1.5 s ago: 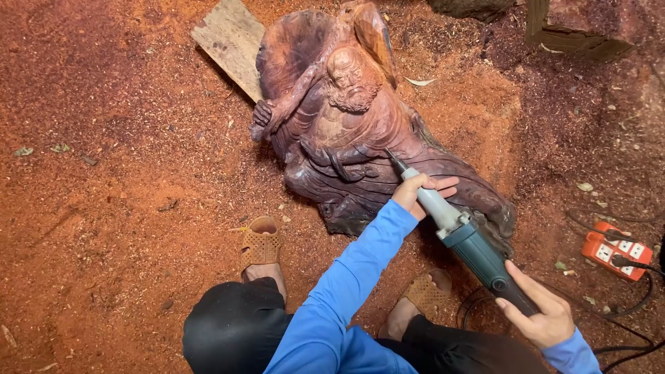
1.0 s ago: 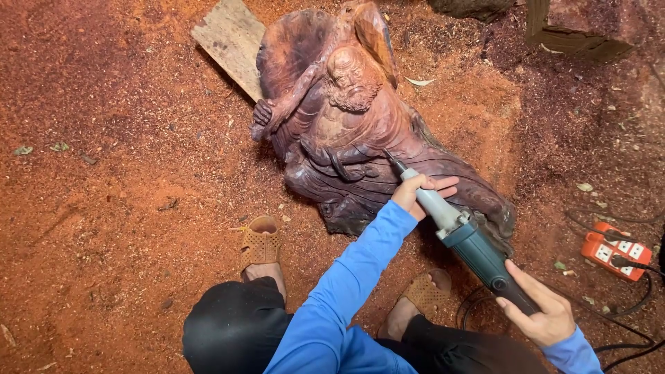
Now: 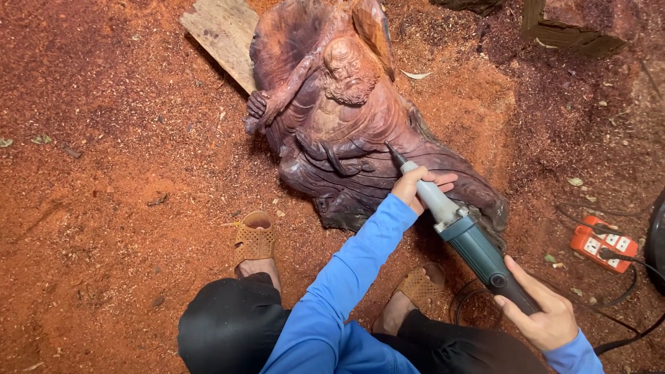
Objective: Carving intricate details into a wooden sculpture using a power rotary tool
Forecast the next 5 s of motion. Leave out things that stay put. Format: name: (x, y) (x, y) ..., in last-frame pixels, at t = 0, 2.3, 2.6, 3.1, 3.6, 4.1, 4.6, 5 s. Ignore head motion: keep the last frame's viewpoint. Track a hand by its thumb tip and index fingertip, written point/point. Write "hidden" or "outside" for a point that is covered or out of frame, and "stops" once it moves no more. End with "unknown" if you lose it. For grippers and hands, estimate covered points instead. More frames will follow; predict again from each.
teal and grey rotary carving tool: (461, 233) (425, 268) (429, 233) (408, 139) (391, 123) stops
left hand: (436, 178)/(436, 175) (392, 205)/(388, 202) (383, 172)/(381, 170) (349, 107)/(360, 100) (331, 102)/(333, 107) (329, 103)/(332, 108) (335, 100)/(337, 105) (333, 106)/(332, 111)

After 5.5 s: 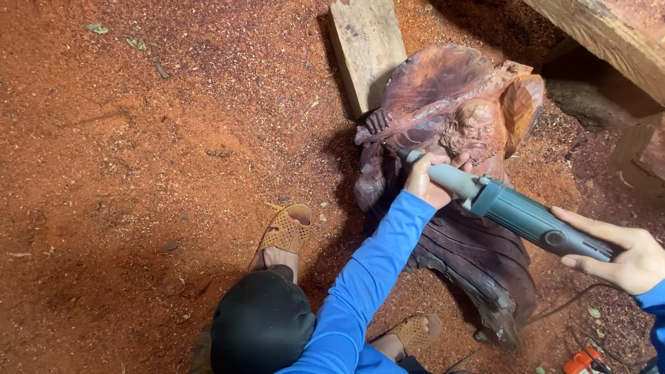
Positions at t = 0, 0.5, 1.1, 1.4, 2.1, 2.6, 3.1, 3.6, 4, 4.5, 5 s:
teal and grey rotary carving tool: (497, 202) (497, 203) (501, 204) (500, 203) (501, 202) (503, 204) (505, 201) (504, 203) (506, 201) (517, 205) (521, 189)
left hand: (445, 156)/(441, 162) (454, 155)/(441, 161) (454, 159)/(442, 164) (456, 152)/(452, 155) (456, 154)/(456, 155) (453, 159)/(444, 164) (457, 156)/(451, 160) (456, 158)/(447, 162) (456, 160)/(452, 162) (462, 163)/(466, 164) (468, 156)/(477, 157)
right hand: (565, 264)/(558, 210) (563, 270)/(558, 216) (567, 269)/(560, 214) (564, 268)/(558, 215) (567, 268)/(561, 213) (573, 266)/(564, 210) (576, 266)/(567, 211) (573, 269)/(563, 213) (579, 265)/(569, 210) (599, 268)/(586, 210) (611, 249)/(594, 190)

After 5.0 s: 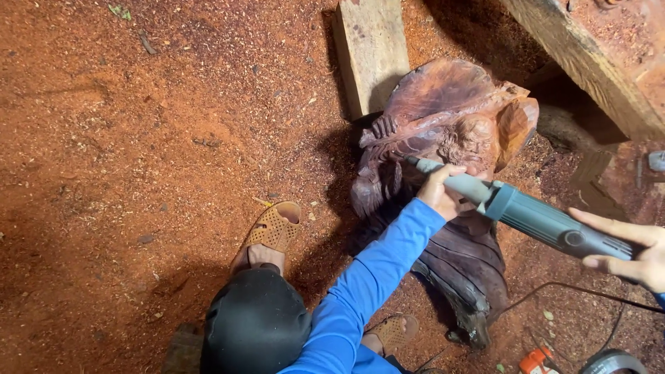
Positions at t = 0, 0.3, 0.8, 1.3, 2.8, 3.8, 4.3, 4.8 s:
teal and grey rotary carving tool: (510, 205) (505, 200) (504, 202) (507, 202) (504, 206) (498, 213) (489, 215) (486, 218)
left hand: (463, 169)/(471, 171) (458, 167)/(466, 167) (459, 168)/(464, 169) (460, 167)/(466, 169) (461, 167)/(467, 169) (461, 169)/(462, 170) (459, 170)/(457, 173) (457, 172)/(455, 176)
right hand: (585, 265)/(574, 211) (580, 257)/(567, 202) (580, 257)/(567, 202) (581, 257)/(567, 203) (573, 266)/(566, 213) (560, 278)/(554, 225) (540, 285)/(542, 235) (538, 288)/(540, 237)

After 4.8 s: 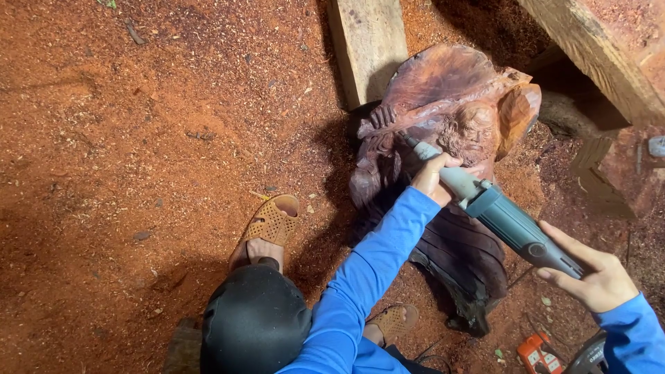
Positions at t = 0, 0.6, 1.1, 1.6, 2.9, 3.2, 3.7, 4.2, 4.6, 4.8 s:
right hand: (540, 276)/(542, 225) (545, 277)/(545, 226) (550, 279)/(547, 227) (552, 279)/(548, 228) (553, 281)/(549, 228) (553, 282)/(549, 228) (556, 283)/(550, 227) (551, 279)/(549, 226) (537, 282)/(541, 230) (529, 284)/(537, 233)

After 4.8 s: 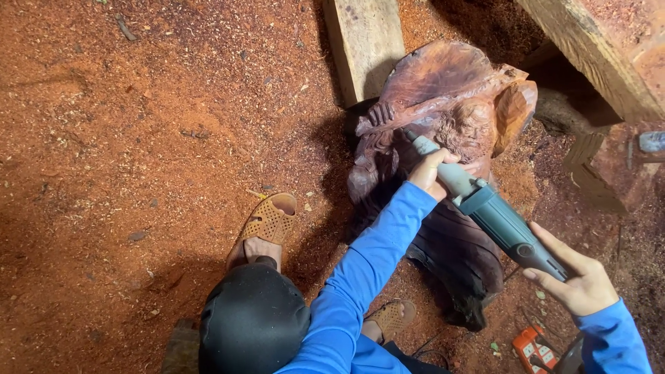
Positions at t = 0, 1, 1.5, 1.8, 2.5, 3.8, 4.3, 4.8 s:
teal and grey rotary carving tool: (481, 205) (482, 206) (487, 209) (489, 209) (471, 215) (461, 281) (461, 284) (466, 280)
left hand: (456, 158)/(452, 159) (458, 160)/(457, 161) (459, 163)/(458, 166) (460, 164)/(456, 169) (454, 164)/(450, 166) (469, 224)/(467, 220) (468, 226)/(464, 221) (467, 219)/(466, 214)
right hand: (527, 277)/(534, 226) (529, 280)/(537, 229) (540, 285)/(543, 230) (542, 287)/(546, 232) (502, 291)/(519, 244) unknown

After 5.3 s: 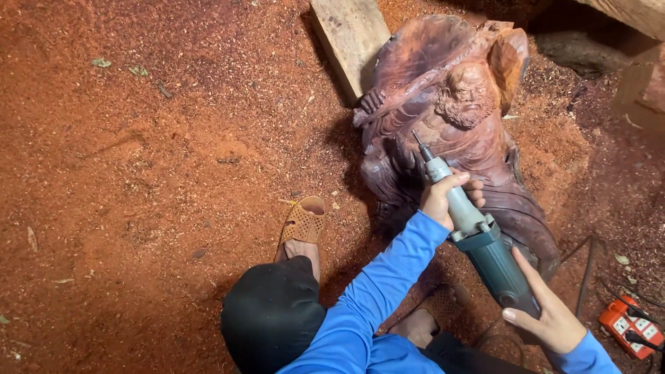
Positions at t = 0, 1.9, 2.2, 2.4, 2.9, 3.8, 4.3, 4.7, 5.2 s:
teal and grey rotary carving tool: (481, 242) (506, 354) (466, 354) (435, 317) (393, 286) stops
left hand: (468, 177)/(464, 178) (541, 273)/(545, 269) (505, 297)/(501, 287) (459, 258)/(450, 256) (408, 233)/(403, 218) (405, 235)/(403, 222) (407, 237)/(403, 223) (408, 238)/(402, 224) (403, 236)/(403, 221)

